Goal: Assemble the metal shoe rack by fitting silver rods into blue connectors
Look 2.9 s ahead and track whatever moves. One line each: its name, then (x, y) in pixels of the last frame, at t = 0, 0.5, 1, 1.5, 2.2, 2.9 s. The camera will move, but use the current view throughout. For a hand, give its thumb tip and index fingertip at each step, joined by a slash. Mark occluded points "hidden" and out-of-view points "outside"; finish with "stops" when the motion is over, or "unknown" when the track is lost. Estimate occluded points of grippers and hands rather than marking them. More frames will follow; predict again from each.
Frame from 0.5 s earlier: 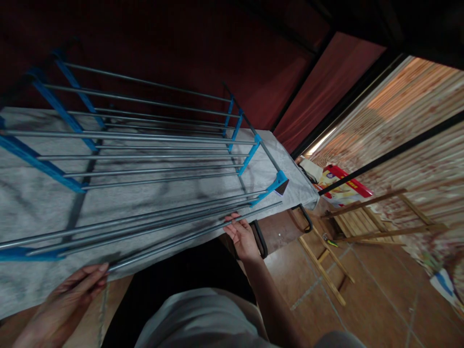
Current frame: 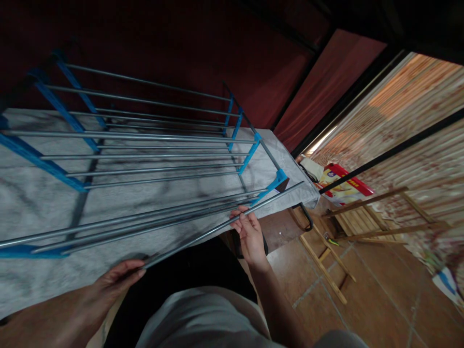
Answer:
silver metal rod: (220, 227) (274, 199) (196, 190) (149, 252) (166, 247) (172, 239)
left hand: (149, 270)/(146, 265) (174, 265)/(174, 258) (169, 253)/(173, 248) (156, 261)/(157, 252) (142, 255)/(135, 261) (139, 254)/(141, 252)
right hand: (244, 215)/(242, 209) (263, 207)/(262, 192) (220, 227)/(221, 219) (182, 254)/(174, 248) (204, 241)/(194, 234) (257, 217)/(264, 207)

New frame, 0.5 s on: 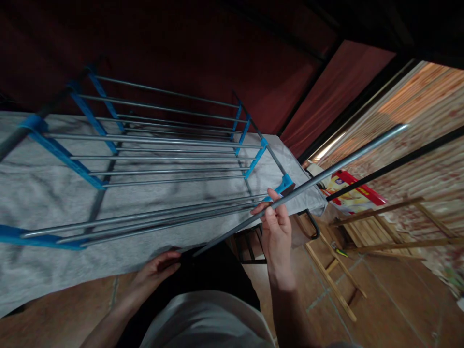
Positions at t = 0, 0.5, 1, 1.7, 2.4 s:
silver metal rod: (279, 202) (205, 191) (159, 249) (173, 245) (179, 238)
left hand: (180, 263)/(180, 257) (176, 251)/(180, 246) (165, 257)/(166, 249) (151, 251)/(145, 257) (148, 251)/(150, 249)
right hand: (268, 210)/(268, 195) (226, 228)/(227, 220) (188, 252)/(181, 246) (209, 242)/(200, 234) (261, 221)/(269, 211)

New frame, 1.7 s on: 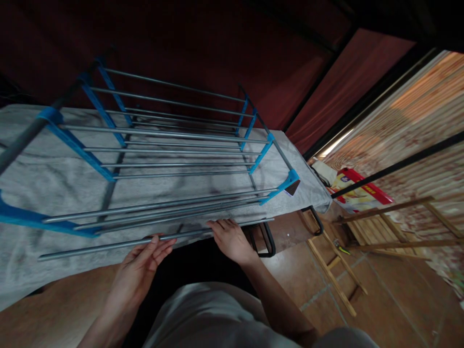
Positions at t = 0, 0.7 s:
right hand: (215, 233)/(206, 226) (266, 215)/(273, 206)

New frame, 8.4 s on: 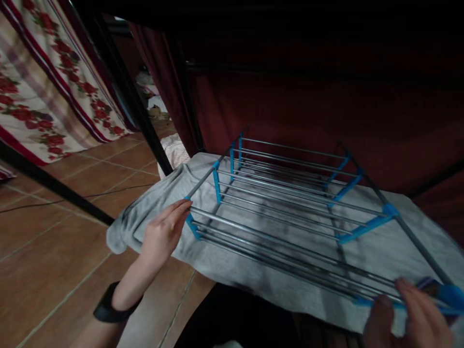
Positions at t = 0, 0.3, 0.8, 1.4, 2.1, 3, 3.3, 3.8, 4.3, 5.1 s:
left hand: (190, 216)/(195, 204) (189, 216)/(195, 207) (190, 213)/(184, 198) (189, 214)/(185, 199) (188, 214)/(190, 202) stops
right hand: (370, 296)/(399, 287) (311, 267)/(312, 250) (316, 267)/(309, 249) (308, 261)/(305, 248) (305, 261)/(306, 254) (301, 261)/(311, 264) (303, 264)/(308, 261) (306, 261)/(305, 256) (308, 263)/(304, 259) (307, 267)/(307, 262)

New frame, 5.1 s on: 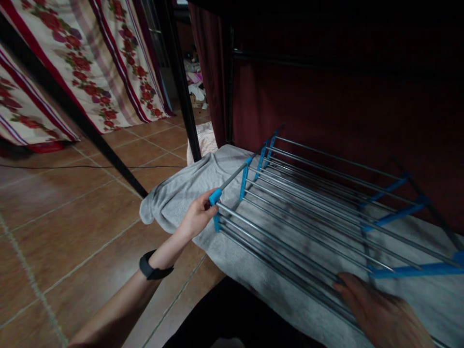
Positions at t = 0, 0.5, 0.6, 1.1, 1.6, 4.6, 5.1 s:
silver metal rod: (303, 257) (302, 256) (302, 258) (303, 258) (304, 259) hidden (318, 259)
right hand: (343, 296)/(339, 289) (344, 296)/(337, 286) (345, 295)/(338, 287) (342, 294)/(337, 285) (343, 294)/(337, 285) outside outside

